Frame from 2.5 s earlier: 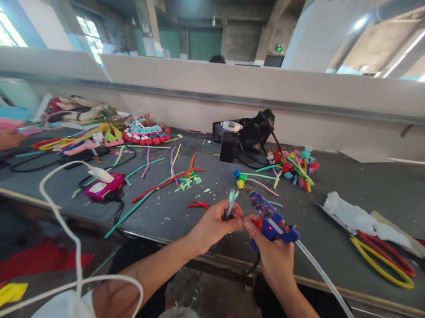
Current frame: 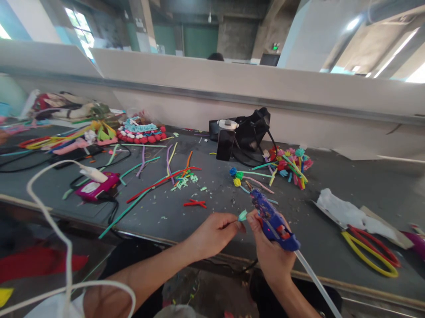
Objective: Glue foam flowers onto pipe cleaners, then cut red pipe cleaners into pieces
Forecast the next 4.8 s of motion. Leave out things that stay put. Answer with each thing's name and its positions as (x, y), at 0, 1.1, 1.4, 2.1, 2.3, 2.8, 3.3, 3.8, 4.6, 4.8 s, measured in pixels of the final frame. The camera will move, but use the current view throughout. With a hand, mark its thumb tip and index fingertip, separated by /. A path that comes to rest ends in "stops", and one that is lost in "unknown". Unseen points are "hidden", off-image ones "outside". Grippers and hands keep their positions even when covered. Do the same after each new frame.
blue hot glue gun: (272, 222) (270, 224) (264, 227) (266, 229) (266, 229) (266, 228) (270, 227) (292, 222) (288, 219) (288, 219)
mint flower on a blue pipe cleaner: (241, 217) (222, 196) (224, 197) (227, 200) (227, 200) (226, 200) (226, 201) (206, 180) stops
left hand: (244, 224)/(244, 237) (225, 199)/(229, 210) (225, 200)/(229, 210) (227, 204)/(230, 214) (227, 204)/(230, 213) (227, 204)/(230, 214) (227, 204)/(229, 215) (209, 187)/(211, 194) (202, 192)/(202, 192) (203, 188)/(202, 192)
right hand: (251, 214)/(254, 218) (252, 227)/(252, 229) (247, 231)/(252, 233) (247, 230)/(256, 238) (248, 230)/(256, 235) (248, 229)/(256, 240) (252, 227)/(258, 235) (271, 218)/(269, 227) (267, 217)/(267, 221) (267, 217)/(265, 221)

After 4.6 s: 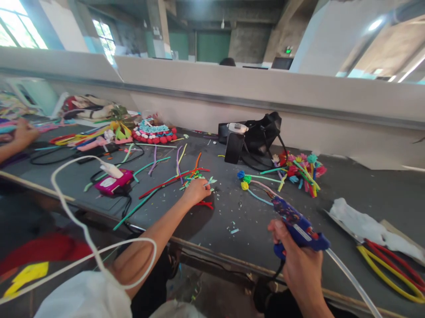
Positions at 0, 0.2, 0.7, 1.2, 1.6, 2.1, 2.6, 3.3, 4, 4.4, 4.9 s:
blue hot glue gun: (297, 225) (297, 225) (275, 213) (283, 208) (273, 208) (274, 207) (270, 210) (269, 217) (272, 215) (292, 214) (288, 218)
mint flower on a blue pipe cleaner: (210, 183) (211, 181) (233, 194) (234, 192) (240, 200) (229, 191) (237, 200) (237, 199) (238, 201) (241, 201) (246, 207)
small mint green petal piece: hidden hidden (244, 206) (254, 209) (247, 208) (238, 199) (243, 207) hidden hidden (258, 207) (253, 210)
left hand: (210, 193)/(209, 192) (211, 189)/(210, 192) (242, 206)/(237, 210) (242, 205)/(238, 209) (250, 210)/(246, 217) (239, 200)/(232, 209) (246, 211)/(237, 219) (247, 204)/(235, 216) (247, 208)/(237, 219) (244, 204)/(244, 217) (245, 210)/(245, 221)
right hand: (275, 222)/(275, 226) (275, 222)/(273, 226) (253, 211)/(255, 208) (259, 207)/(265, 210) (252, 206)/(258, 209) (254, 206)/(257, 206) (247, 211)/(250, 210) (245, 213)/(248, 214) (248, 213)/(252, 213) (264, 207)/(272, 210) (259, 210)/(263, 214)

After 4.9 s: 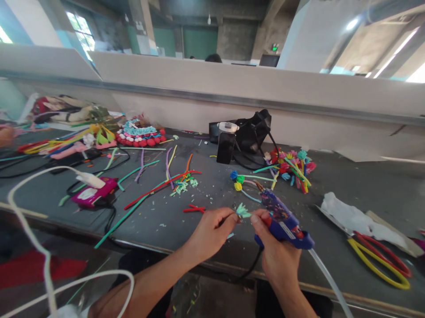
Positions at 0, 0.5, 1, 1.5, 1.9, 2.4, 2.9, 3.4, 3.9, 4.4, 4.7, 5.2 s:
left hand: (239, 216)/(240, 228) (240, 219)/(240, 233) (240, 220)/(237, 237) (237, 212)/(239, 229) (240, 214)/(240, 231) (239, 216)/(240, 232) (241, 217)/(241, 233) (239, 216)/(240, 227) (234, 213)/(240, 223) (241, 220)/(241, 226) (245, 224)/(244, 229) (244, 224)/(241, 235)

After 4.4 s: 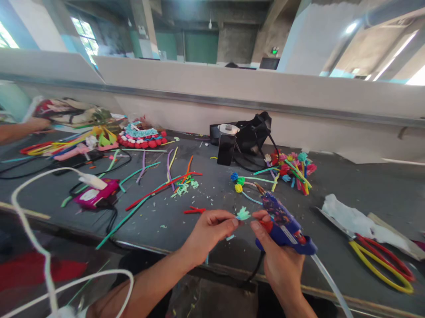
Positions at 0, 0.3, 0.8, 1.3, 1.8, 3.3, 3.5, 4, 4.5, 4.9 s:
blue hot glue gun: (286, 225) (282, 228) (278, 230) (278, 228) (281, 228) (262, 232) (263, 231) (263, 230) (263, 230) (276, 231)
mint flower on a blue pipe cleaner: (242, 216) (243, 220) (242, 219) (242, 219) (241, 218) (224, 200) (225, 200) (226, 201) (226, 200) (221, 196)
left hand: (242, 221)/(241, 227) (245, 225)/(244, 230) (245, 225)/(242, 236) (243, 225)/(242, 234) (242, 222)/(245, 229) (226, 208)/(224, 211) (227, 209)/(224, 214) (228, 209)/(223, 215) (228, 209)/(223, 215) (222, 204)/(218, 209)
right hand: (254, 221)/(259, 218) (250, 224)/(256, 218) (250, 223)/(256, 220) (251, 223)/(256, 217) (251, 223)/(254, 218) (248, 235)/(250, 241) (247, 235)/(251, 243) (249, 233)/(254, 242) (249, 233)/(254, 236) (251, 230)/(258, 231)

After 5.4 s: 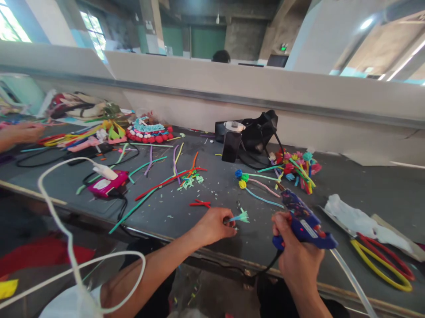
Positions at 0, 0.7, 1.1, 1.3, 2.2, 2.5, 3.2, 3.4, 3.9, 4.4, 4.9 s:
blue hot glue gun: (303, 222) (308, 222) (299, 219) (284, 213) (303, 218) (294, 220) (287, 222) (286, 222) (285, 222) (290, 226) (300, 227)
mint flower on a blue pipe cleaner: (240, 217) (247, 204) (242, 194) (244, 197) (247, 203) (250, 206) (252, 210) (252, 210) (252, 211) (250, 206) (243, 197)
left hand: (236, 233)/(234, 229) (241, 210)/(244, 211) (253, 206)/(248, 209) (258, 211)/(249, 214) (249, 207)/(252, 215) (252, 210)/(250, 219) (254, 214)/(251, 225) (254, 215)/(251, 225) (254, 216)/(252, 226) (250, 211)/(251, 222) (242, 202)/(245, 210)
right hand: (277, 215)/(280, 218) (281, 214)/(284, 216) (272, 212)/(274, 212) (259, 211)/(261, 206) (273, 207)/(282, 212) (264, 210)/(268, 212) (261, 210)/(266, 212) (261, 210)/(267, 213) (261, 210)/(267, 214) (265, 214)/(271, 212) (277, 222)/(274, 220)

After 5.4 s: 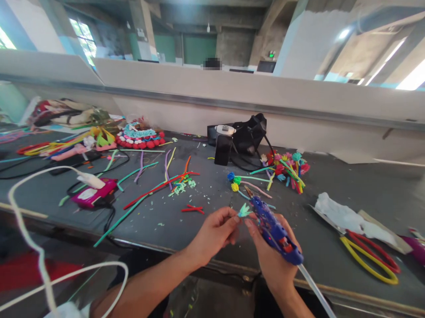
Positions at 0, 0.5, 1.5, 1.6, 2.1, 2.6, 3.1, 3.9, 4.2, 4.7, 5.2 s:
blue hot glue gun: (274, 229) (278, 227) (284, 230) (287, 230) (281, 228) (268, 229) (262, 230) (262, 229) (267, 229) (287, 229) (285, 227)
mint flower on a blue pipe cleaner: (242, 213) (244, 215) (242, 212) (238, 207) (240, 211) (229, 201) (228, 201) (228, 201) (220, 193) (181, 178) (186, 180)
left hand: (244, 216)/(241, 225) (244, 219)/(241, 229) (242, 216)/(240, 225) (238, 212)/(239, 221) (239, 214)/(239, 224) (228, 206)/(230, 215) (227, 205)/(230, 215) (227, 205)/(229, 215) (219, 198)/(221, 206) (186, 187)/(184, 187) (188, 189)/(187, 189)
right hand: (250, 220)/(256, 218) (253, 217)/(257, 217) (258, 218)/(263, 217) (259, 220)/(265, 221) (254, 220)/(260, 218) (249, 229)/(257, 230) (245, 230)/(253, 235) (246, 231)/(253, 233) (249, 230)/(254, 234) (275, 226)/(267, 229) (276, 224)/(267, 229)

